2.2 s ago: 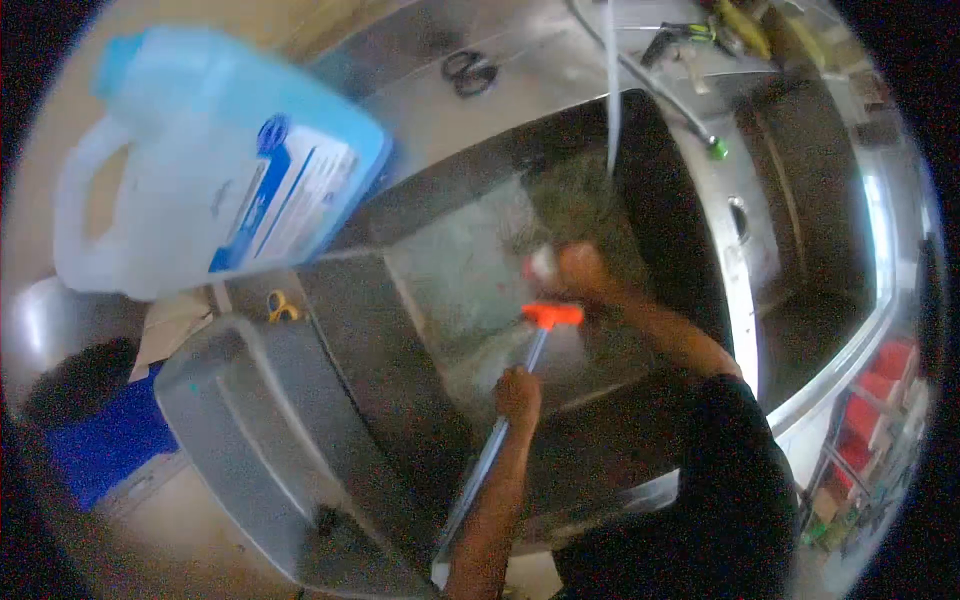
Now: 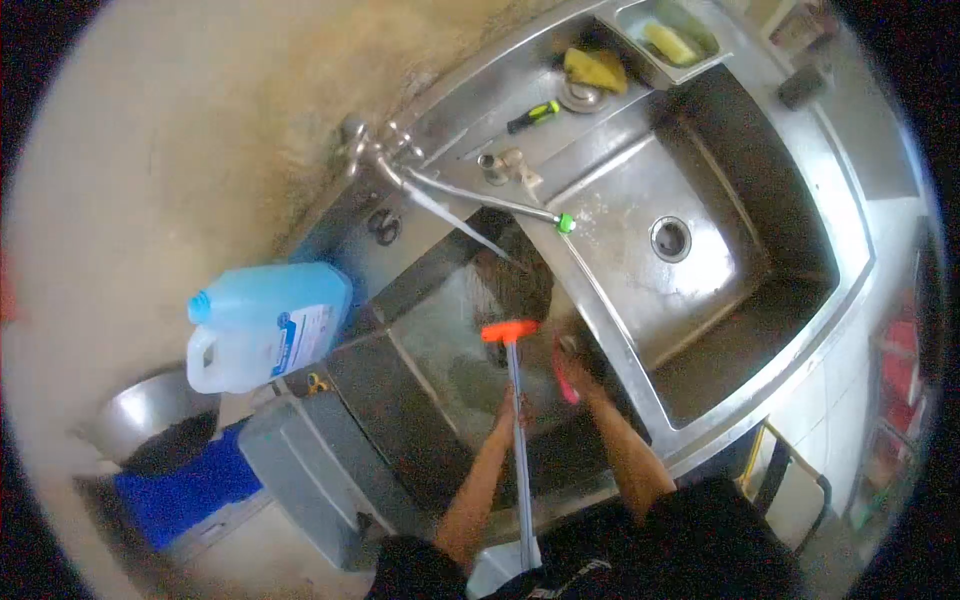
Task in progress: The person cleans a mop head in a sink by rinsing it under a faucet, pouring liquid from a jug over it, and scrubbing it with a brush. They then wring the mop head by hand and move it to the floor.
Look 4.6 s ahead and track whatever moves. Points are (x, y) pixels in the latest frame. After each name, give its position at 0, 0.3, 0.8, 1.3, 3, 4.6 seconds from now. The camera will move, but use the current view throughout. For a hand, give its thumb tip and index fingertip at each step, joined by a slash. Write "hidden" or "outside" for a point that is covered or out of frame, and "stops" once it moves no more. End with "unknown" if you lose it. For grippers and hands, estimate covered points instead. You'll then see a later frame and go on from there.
string mop with orange clamp: (510, 334) (507, 334) (504, 356) (500, 364) (497, 372) (512, 370)
pink and white scrub brush: (566, 371) (534, 332) (501, 273) (503, 333) (445, 360) (472, 334)
left hand: (507, 379)/(523, 396) (515, 360)/(504, 368) (503, 382)/(496, 393) (499, 387)/(492, 398) (498, 391)/(493, 402) (508, 394)/(505, 404)
right hand: (561, 353)/(558, 342) (526, 326)/(516, 313) (491, 289)/(506, 268) (498, 320)/(505, 295) (432, 345)/(443, 323) (472, 295)/(489, 279)

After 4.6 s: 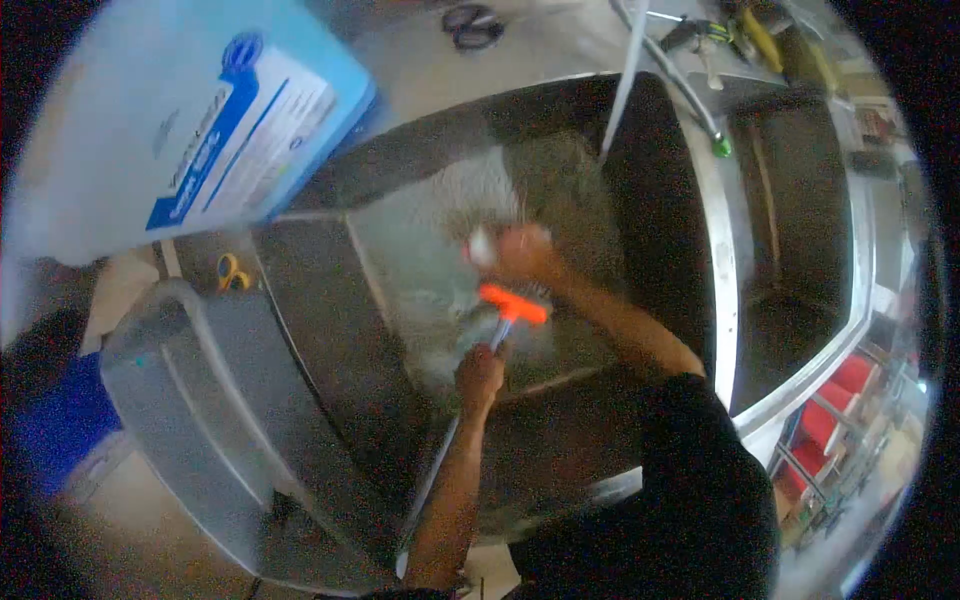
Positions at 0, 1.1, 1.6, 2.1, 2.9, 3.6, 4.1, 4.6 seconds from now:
string mop with orange clamp: (511, 309) (518, 303) (520, 295) (519, 297) (520, 295) (518, 292) (520, 286) (519, 297)
pink and white scrub brush: (483, 247) (539, 246) (541, 177) (546, 261) (560, 222) (527, 222) (526, 162) (484, 288)
left hand: (504, 340)/(491, 352) (518, 340)/(492, 351) (513, 332)/(491, 350) (518, 333)/(494, 344) (512, 324)/(490, 341) (520, 335)/(491, 342) (515, 322)/(497, 335) (518, 319)/(501, 340)
right hand: (503, 193)/(529, 181) (538, 230)/(550, 215) (533, 193)/(552, 184) (544, 233)/(551, 210) (559, 206)/(571, 186) (527, 207)/(540, 185) (520, 175)/(539, 164) (463, 247)/(488, 227)

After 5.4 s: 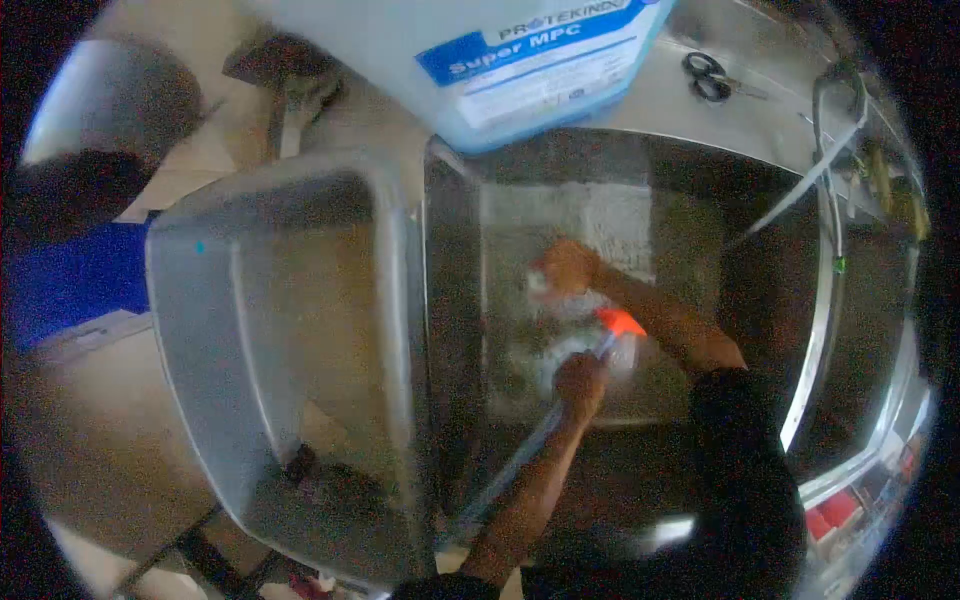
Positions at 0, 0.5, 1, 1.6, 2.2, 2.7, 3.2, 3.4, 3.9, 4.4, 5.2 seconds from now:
string mop with orange clamp: (619, 325) (602, 331) (611, 342) (623, 331) (606, 331) (588, 466) (617, 551) (606, 536) (808, 353) (647, 303) (619, 328)
pink and white scrub brush: (540, 279) (523, 220) (551, 298) (670, 210) (708, 250) (726, 238) (653, 362) (659, 355) (617, 396) (730, 354) (665, 245)
left hand: (610, 342)/(586, 358) (607, 361)/(589, 374) (612, 364)/(589, 366) (610, 361)/(583, 371) (587, 366)/(574, 345) (571, 520)/(554, 545) outside outside (768, 431)/(776, 483) (630, 350)/(630, 345) (599, 365)/(600, 351)
right hand: (534, 285)/(547, 263) (529, 278)/(536, 263) (552, 279)/(567, 266) (662, 204)/(670, 216) (694, 240)/(698, 238) (737, 230)/(730, 226) (658, 357)/(653, 351) (656, 358)/(650, 351) (638, 371)/(634, 364) (740, 320)/(735, 310) (673, 228)/(683, 217)

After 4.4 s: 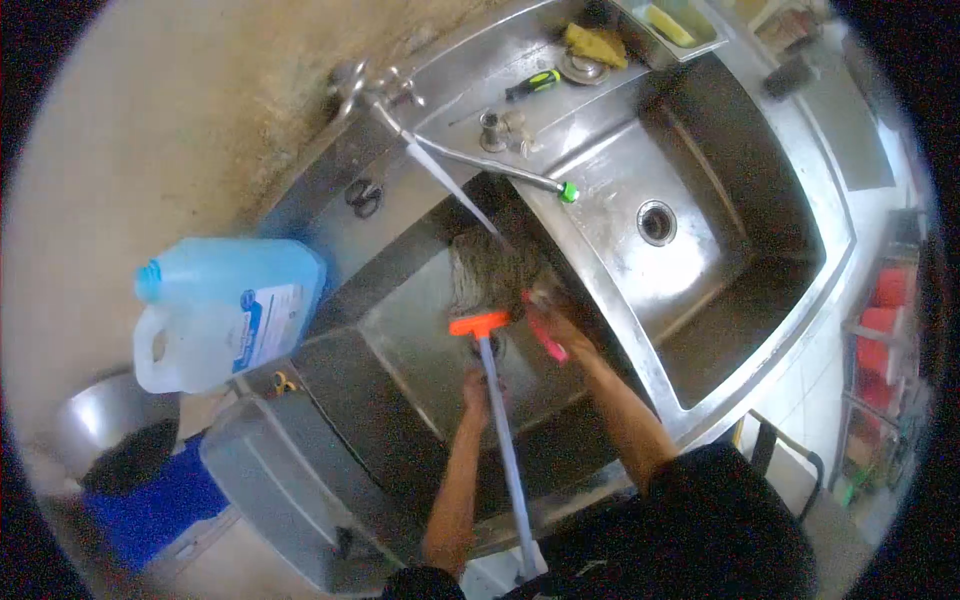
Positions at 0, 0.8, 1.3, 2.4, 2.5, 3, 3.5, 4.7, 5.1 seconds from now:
string mop with orange clamp: (480, 327) (492, 348) (493, 351) (489, 351) (487, 352) (483, 353) (488, 365) stops
pink and white scrub brush: (543, 325) (481, 274) (479, 254) (482, 313) (472, 305) (435, 283) (452, 354) (433, 340) (438, 273)
left hand: (484, 366)/(491, 360) (492, 382)/(491, 371) (493, 381)/(490, 388) (486, 382)/(483, 369) (490, 380)/(488, 371) (486, 379)/(483, 393) (486, 385)/(483, 399) stops
right hand: (526, 300)/(531, 291) (467, 264)/(474, 248) (467, 256)/(479, 244) (468, 290)/(482, 286) (457, 301)/(471, 296) (421, 302)/(434, 274) (413, 303)/(424, 287) (409, 338)/(414, 320) (430, 304)/(438, 285)

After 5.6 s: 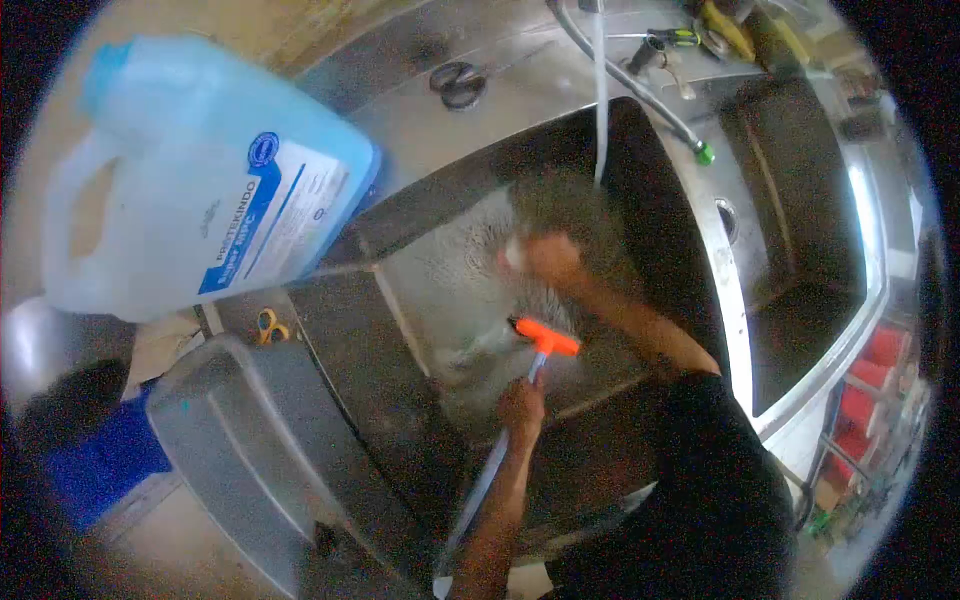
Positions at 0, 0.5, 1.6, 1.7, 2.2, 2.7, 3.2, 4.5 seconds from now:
string mop with orange clamp: (546, 340) (547, 350) (562, 448) (568, 457) (580, 487) (592, 530) (570, 510) (609, 544)
pink and white scrub brush: (514, 253) (548, 258) (436, 113) stops
left hand: (544, 368)/(529, 389) (541, 381)/(524, 400) (549, 492)/(558, 512) (567, 501)/(572, 528) (575, 542)/(577, 573) (557, 585)/outside (553, 571)/outside (631, 498)/(667, 492)
right hand: (518, 261)/(533, 248) (546, 260)/(556, 246) (581, 111)/(566, 135) (599, 132)/(576, 155) (589, 145)/(567, 151) (578, 145)/(559, 156) (641, 432)/(608, 382) (555, 519)/(542, 513)

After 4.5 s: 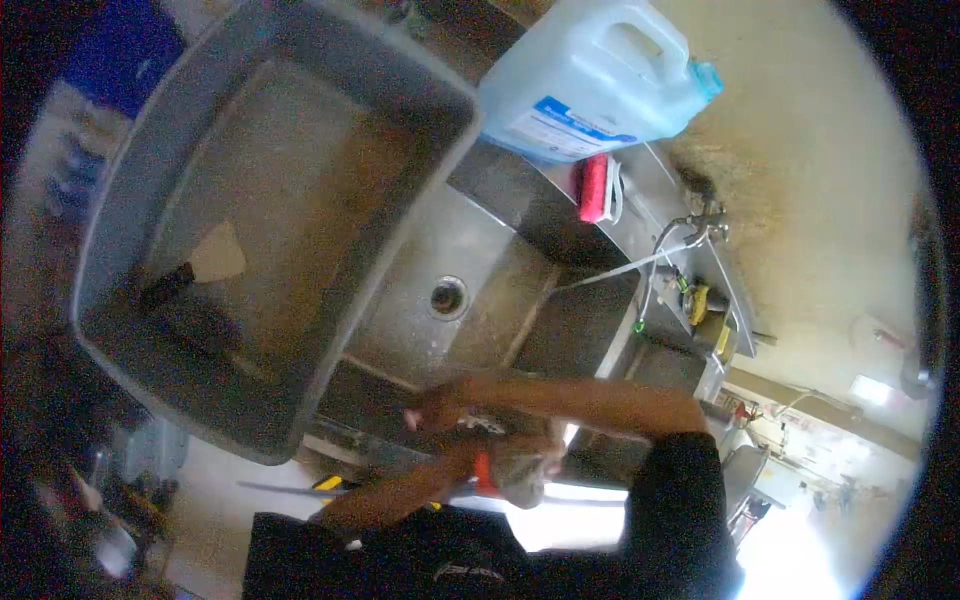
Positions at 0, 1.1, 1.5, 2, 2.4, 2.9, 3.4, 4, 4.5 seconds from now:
string mop with orange clamp: (486, 471) (457, 443) (465, 396) (450, 440) (479, 498) (450, 511) (456, 507) (473, 473) (451, 484)
left hand: (527, 439)/(547, 449) (511, 408)/(537, 409) (505, 347)/(533, 352) (506, 373)/(532, 388) (535, 471)/(538, 474) (565, 407)/(586, 415) (515, 465)/(527, 466) (525, 429)/(543, 428) (516, 455)/(519, 458)
right hand: (464, 426)/(436, 421) (503, 378)/(497, 342) (468, 362)/(483, 331) (516, 381)/(505, 356) (472, 409)/(470, 405) (573, 422)/(566, 424) (507, 390)/(500, 384) (472, 359)/(476, 347) (549, 369)/(554, 342)

